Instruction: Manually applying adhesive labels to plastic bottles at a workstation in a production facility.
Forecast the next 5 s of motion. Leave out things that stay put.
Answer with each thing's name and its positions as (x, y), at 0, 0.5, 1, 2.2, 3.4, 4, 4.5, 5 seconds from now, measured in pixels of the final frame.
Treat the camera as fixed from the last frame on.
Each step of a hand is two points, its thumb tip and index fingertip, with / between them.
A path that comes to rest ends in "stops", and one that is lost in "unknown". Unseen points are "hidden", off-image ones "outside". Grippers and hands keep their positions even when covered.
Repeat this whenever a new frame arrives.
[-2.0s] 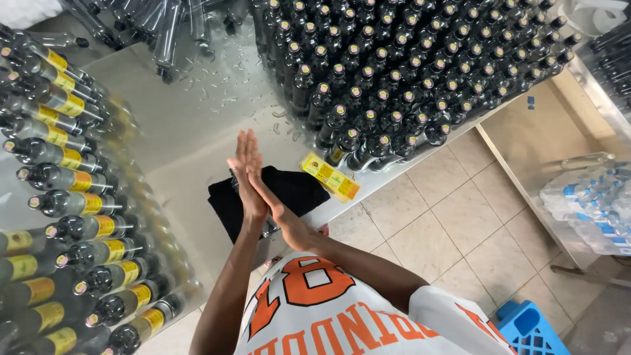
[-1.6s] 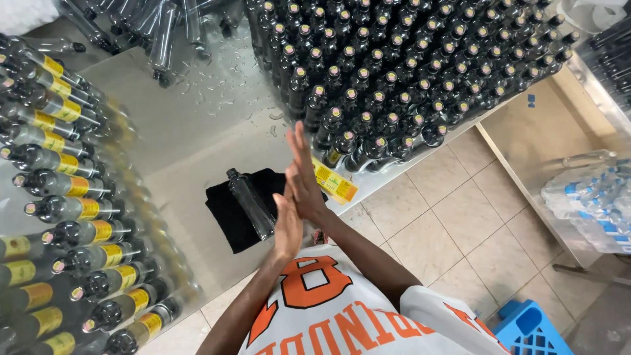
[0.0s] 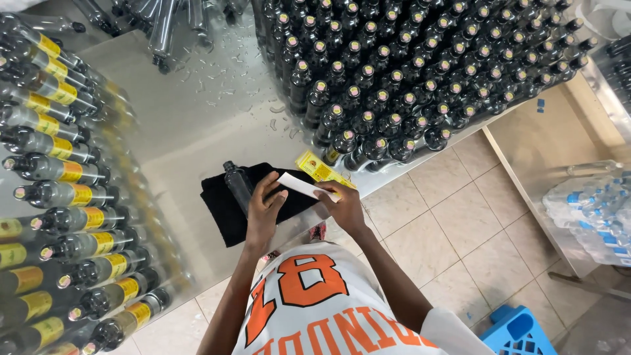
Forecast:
yellow adhesive label: (308, 187) (297, 186) (295, 193) (300, 212) (277, 189) (316, 157) (288, 170) (247, 196)
white label backing strip: (308, 187) (296, 185) (295, 193) (284, 209) (258, 192) outside hidden hidden
left hand: (285, 192)/(278, 176) (292, 190)/(290, 183) (288, 194)/(293, 193) (274, 190)/(268, 172) (242, 192)/(257, 193) outside (51, 299)/(41, 284) (261, 210)/(250, 192)
right hand: (317, 193)/(316, 185) (294, 196)/(297, 175) (291, 199)/(291, 186) (328, 193)/(320, 194) (292, 188)/(289, 185) (330, 160)/(328, 155) (305, 167)/(303, 166) (253, 193)/(248, 189)

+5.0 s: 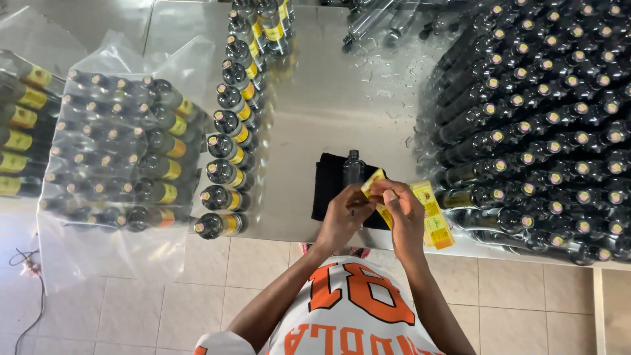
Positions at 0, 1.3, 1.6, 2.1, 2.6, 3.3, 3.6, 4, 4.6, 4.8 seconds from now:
clear plastic bottle: (353, 178) (353, 178) (353, 178) (353, 178) (353, 178) (353, 178) (358, 185) (370, 178) (424, 182) (428, 181)
yellow adhesive label: (376, 189) (357, 186) (357, 184) (357, 185) (356, 186) (354, 188) (352, 187) (358, 178) (399, 193) (407, 197)
left hand: (374, 207)/(374, 187) (347, 183)/(344, 187) (348, 182)/(344, 188) (349, 182)/(346, 188) (349, 183)/(345, 189) (346, 184)/(342, 188) (345, 185)/(341, 190) (353, 175)/(348, 179) (383, 180)/(363, 160) (391, 196)/(394, 188)
right hand: (387, 190)/(380, 183) (365, 184)/(368, 187) (365, 183)/(368, 187) (365, 184)/(368, 187) (365, 186)/(367, 188) (362, 185)/(365, 188) (356, 185)/(362, 189) (376, 193)/(375, 183) (371, 215)/(386, 195) (369, 213)/(390, 195)

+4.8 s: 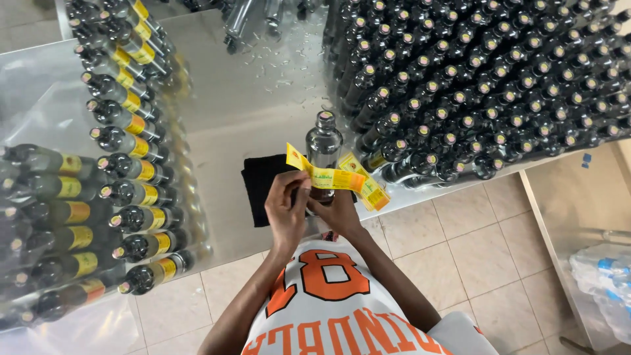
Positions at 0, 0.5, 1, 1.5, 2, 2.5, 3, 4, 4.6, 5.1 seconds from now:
clear plastic bottle: (323, 158) (296, 169) (280, 186) (272, 187) (276, 178) (270, 178) (269, 181) (242, 201) (210, 224) (193, 238)
yellow adhesive label: (323, 177) (310, 196) (297, 204) (284, 194) (288, 179) (285, 187) (284, 188) (258, 202) (229, 219) (214, 229)
left hand: (304, 183)/(303, 175) (271, 178)/(283, 169) (254, 184)/(267, 160) (241, 179)/(266, 155) (284, 187)/(257, 159) (291, 196)/(254, 163) (286, 188)/(256, 162) (264, 206)/(255, 176) (224, 220)/(234, 186) (224, 235)/(222, 209)
right hand: (297, 205)/(314, 179) (290, 208)/(312, 176) (274, 225)/(286, 186) (290, 228)/(286, 201) (290, 218)/(293, 188) (283, 219)/(294, 201) (283, 219)/(296, 185) (267, 226)/(278, 191) (243, 238)/(251, 207) (238, 239)/(238, 217)

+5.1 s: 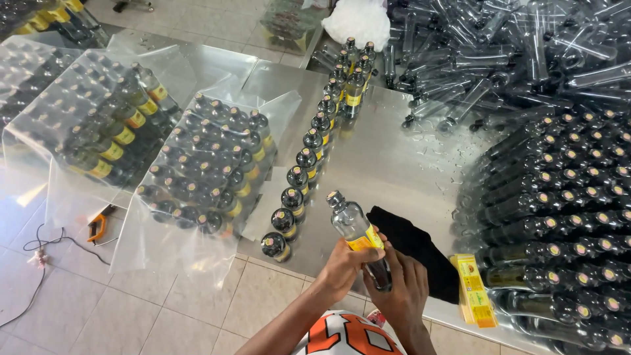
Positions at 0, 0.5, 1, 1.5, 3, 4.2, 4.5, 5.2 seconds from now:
clear plastic bottle: (360, 240) (351, 239) (347, 244) (337, 240) (345, 109) stops
yellow adhesive label: (364, 244) (355, 242) (352, 252) (337, 252) (344, 117) stops
clear plastic bottle: hidden hidden hidden hidden hidden hidden (503, 140) (442, 204)
left hand: (382, 252)/(380, 233) (360, 228)/(369, 220) (362, 277)/(355, 243) (346, 262)/(329, 230) (340, 236)/(341, 230) (343, 276)/(343, 263) (330, 291)/(331, 279) (360, 279)/(363, 266)
right hand: (368, 264)/(387, 247) (364, 263)/(380, 247) (350, 277)/(376, 246) (330, 259)/(342, 238) (340, 127)/(350, 115) (512, 128)/(543, 122) (496, 139)/(517, 117) (448, 200)/(471, 195)

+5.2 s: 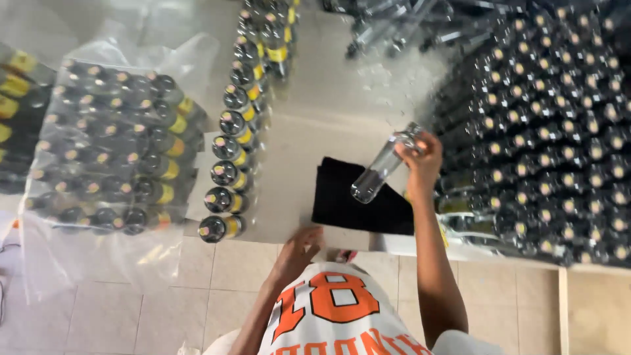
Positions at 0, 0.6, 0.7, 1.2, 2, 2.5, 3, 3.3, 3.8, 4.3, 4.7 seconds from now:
clear plastic bottle: (384, 166) (362, 199) (361, 198) (355, 196) stops
yellow adhesive label: (426, 225) (426, 225) (426, 225) (426, 225) (426, 225) (426, 225) (426, 216) (413, 218) (407, 216) (408, 219) (417, 225)
left hand: (318, 244)/(320, 229) (326, 250)/(326, 237) (329, 249)/(329, 236) (340, 217)/(336, 204) (342, 220)/(346, 209) (340, 217)/(343, 207) (349, 216)/(354, 207) (377, 218)/(379, 204) (394, 215)/(395, 205) (401, 218)/(405, 215) (389, 216)/(390, 215)
right hand: (398, 146)/(421, 136) (358, 176)/(371, 170) (358, 175)/(371, 169) (351, 189)/(370, 175) (353, 193)/(363, 182) (408, 209)/(413, 201) (425, 223)/(425, 221) (420, 221)/(422, 211) (400, 220)/(409, 205) (402, 224)/(402, 209) (416, 217)/(416, 213)

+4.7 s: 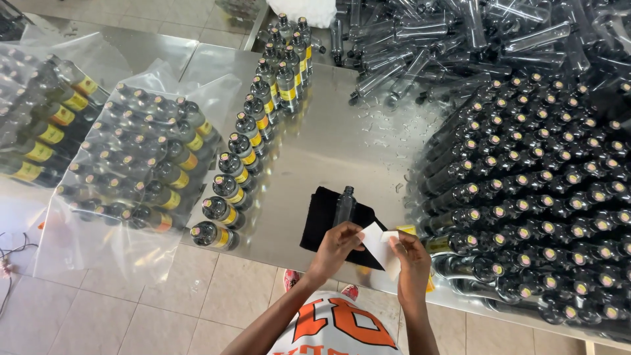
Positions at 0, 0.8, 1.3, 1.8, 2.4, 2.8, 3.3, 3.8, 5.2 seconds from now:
yellow adhesive label: (389, 246) (371, 249) (374, 241) (353, 229) (368, 212) (395, 219) (386, 221) (377, 219) (349, 212)
white label backing strip: (377, 245) (366, 250) (369, 242) (345, 234) (220, 194) (154, 176) (210, 186) hidden hidden
left hand: (364, 234)/(367, 235) (372, 242)/(377, 232) (367, 245)/(379, 229) (340, 226)/(352, 223) (172, 196)/(184, 192) (139, 185)/(139, 182) (194, 197)/(194, 195) (195, 226)/(195, 220) (342, 215)/(345, 211)
right hand: (392, 240)/(394, 238) (383, 250)/(381, 245) (382, 241)/(380, 242) (358, 235)/(355, 235) (404, 216)/(400, 213) (414, 221)/(411, 222) (407, 225)/(407, 225) (402, 219)/(400, 226) (365, 247)/(356, 243)

